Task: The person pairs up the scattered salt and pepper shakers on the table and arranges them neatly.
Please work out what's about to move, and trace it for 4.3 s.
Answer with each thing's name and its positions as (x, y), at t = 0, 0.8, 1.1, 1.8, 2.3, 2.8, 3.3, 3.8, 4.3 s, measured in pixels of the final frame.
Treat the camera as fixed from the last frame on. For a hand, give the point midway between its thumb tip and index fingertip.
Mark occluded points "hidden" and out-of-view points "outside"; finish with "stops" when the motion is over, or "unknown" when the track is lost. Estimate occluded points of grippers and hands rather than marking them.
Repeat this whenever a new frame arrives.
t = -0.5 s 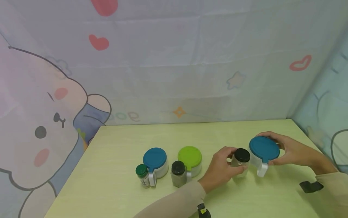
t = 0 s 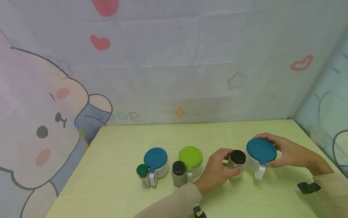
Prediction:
clear shaker with black cap: (237, 163) (228, 167) (227, 169) (224, 173) (223, 174) (223, 176) stops
white seasoning pot with blue lid: (260, 155) (252, 157) (249, 158) (243, 160) (241, 161) (239, 163) (238, 164) stops
left hand: (235, 157) (228, 160) (226, 161) (223, 166) (221, 167) (221, 168) stops
right hand: (253, 148) (245, 150) (242, 151) (237, 154) (234, 155) (233, 157) (231, 158) stops

